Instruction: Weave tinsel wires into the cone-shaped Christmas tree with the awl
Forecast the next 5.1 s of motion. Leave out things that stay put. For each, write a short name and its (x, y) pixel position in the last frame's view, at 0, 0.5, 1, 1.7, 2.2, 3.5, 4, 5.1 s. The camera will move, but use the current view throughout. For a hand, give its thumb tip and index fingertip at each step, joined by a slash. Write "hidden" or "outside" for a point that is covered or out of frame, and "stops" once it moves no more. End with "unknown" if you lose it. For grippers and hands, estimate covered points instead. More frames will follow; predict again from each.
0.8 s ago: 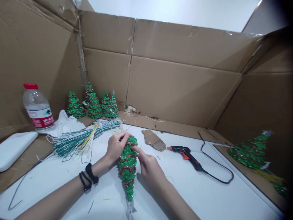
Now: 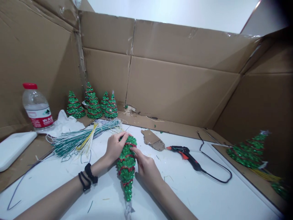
right hand: (138, 160)/(130, 149) (139, 159)/(130, 149) (139, 155)/(134, 152) (137, 152)/(136, 153) (136, 152)/(136, 153) (140, 155)/(137, 156) (142, 157)/(137, 155) (145, 159)/(139, 155)

